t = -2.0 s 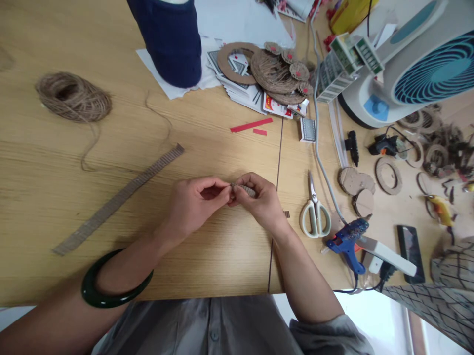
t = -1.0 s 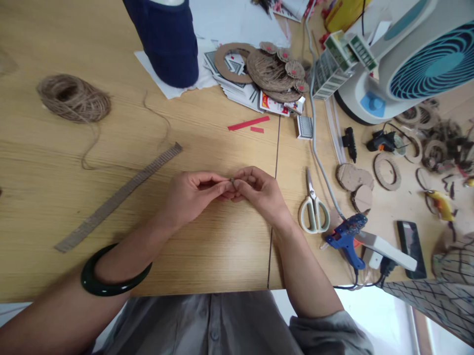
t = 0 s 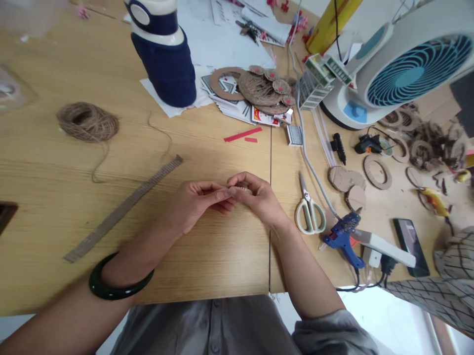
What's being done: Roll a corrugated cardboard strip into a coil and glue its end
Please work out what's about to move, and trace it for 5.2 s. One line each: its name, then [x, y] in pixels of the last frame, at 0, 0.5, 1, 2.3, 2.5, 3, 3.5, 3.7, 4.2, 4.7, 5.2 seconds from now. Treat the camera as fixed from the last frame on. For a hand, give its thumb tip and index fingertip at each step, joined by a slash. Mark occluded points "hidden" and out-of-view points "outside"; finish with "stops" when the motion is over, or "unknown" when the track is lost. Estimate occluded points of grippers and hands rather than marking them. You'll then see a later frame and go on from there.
short corrugated cardboard strip: [242, 189] [236, 190] [233, 191] [233, 191] [233, 191] [231, 187] [238, 188] [241, 185] [236, 188] [240, 191] [238, 192]
left hand: [235, 191]/[233, 195] [234, 191]/[233, 195] [234, 192]/[233, 195] [231, 195]/[230, 197] [229, 197]/[227, 196] [227, 186]/[230, 191] [236, 190]/[237, 189] [240, 188]/[239, 188] [237, 185]/[237, 193] [237, 187]/[238, 191] [233, 190]/[231, 192]
right hand: [229, 188]/[231, 187] [230, 184]/[232, 187] [228, 188]/[233, 189] [231, 185]/[229, 185] [231, 186]/[227, 180] [232, 183]/[232, 189] [235, 183]/[235, 185] [238, 180]/[237, 182] [234, 186]/[236, 187] [234, 182]/[239, 188] [235, 180]/[231, 179]

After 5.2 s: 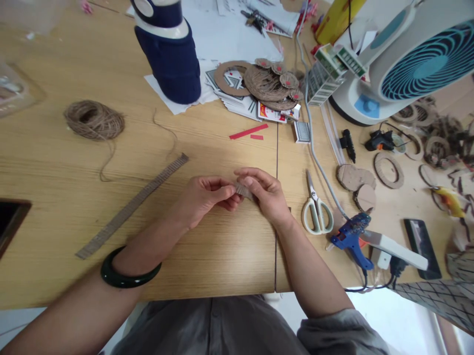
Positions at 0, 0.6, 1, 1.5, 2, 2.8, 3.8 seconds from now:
short corrugated cardboard strip: [244, 191] [242, 182] [241, 181] [241, 181] [239, 183] [240, 183] [242, 189]
left hand: [239, 189]/[237, 192] [236, 185]/[237, 181] [234, 185]/[239, 181] [234, 184]/[239, 180] [234, 185]/[236, 186] [240, 188]/[240, 186] [244, 190]/[243, 191]

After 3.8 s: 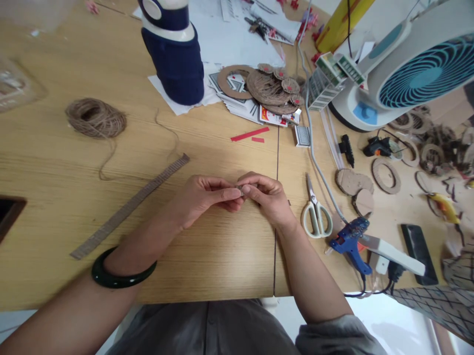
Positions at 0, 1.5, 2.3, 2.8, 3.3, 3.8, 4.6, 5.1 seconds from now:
left hand: [245, 192]/[244, 193] [239, 196]/[237, 199] [238, 187]/[236, 187] [239, 188]/[238, 187] [236, 190]/[236, 191] stops

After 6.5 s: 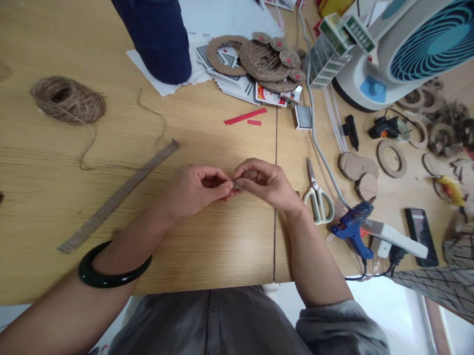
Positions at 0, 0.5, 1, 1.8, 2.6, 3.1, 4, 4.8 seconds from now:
short corrugated cardboard strip: [238, 184] [237, 171] [236, 169] [237, 175] stops
left hand: [235, 185]/[233, 189] [235, 172]/[235, 179] [229, 164]/[231, 156] [236, 179]/[237, 163] [233, 177]/[235, 165] [237, 177]/[236, 162] [232, 176]/[231, 156] [232, 177]/[233, 172]

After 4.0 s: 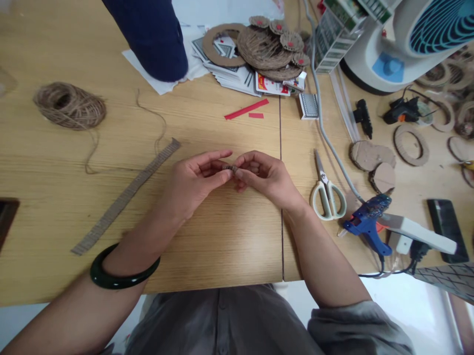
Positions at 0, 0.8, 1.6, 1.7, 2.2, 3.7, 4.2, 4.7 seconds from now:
left hand: [235, 173]/[233, 152] [235, 174]/[235, 169] [235, 178]/[235, 174] [236, 178]/[236, 175] [238, 179]/[237, 177] [234, 180]/[235, 179] [239, 181]/[236, 179] [238, 183]/[236, 181]
right hand: [233, 171]/[238, 167] [236, 171]/[242, 172] [232, 175]/[241, 174] [234, 176]/[242, 175] [238, 174]/[243, 175] [231, 179]/[237, 176] [233, 177]/[238, 173] [232, 176]/[235, 177]

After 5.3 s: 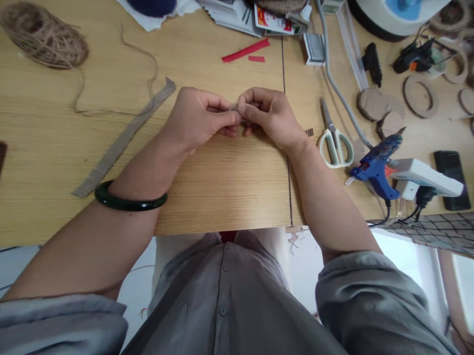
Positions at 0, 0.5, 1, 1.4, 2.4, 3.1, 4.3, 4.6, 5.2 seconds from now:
short corrugated cardboard strip: [236, 108] [249, 116] [250, 116] [250, 120] [262, 109] [273, 109] [270, 117] stops
left hand: [239, 118]/[241, 118] [248, 120]/[244, 120] [252, 116]/[245, 122] [246, 122]/[244, 124] [246, 115]/[245, 120] [262, 104]/[261, 110] [252, 121]/[255, 121] [255, 120]/[257, 121] [256, 117]/[260, 120]
right hand: [232, 104]/[240, 112] [259, 79]/[257, 108] [257, 75]/[260, 111] [258, 79]/[258, 113] [246, 111]/[245, 114] [262, 113]/[262, 110] [259, 120]/[259, 117] [261, 117]/[261, 117] [261, 118]/[266, 120]

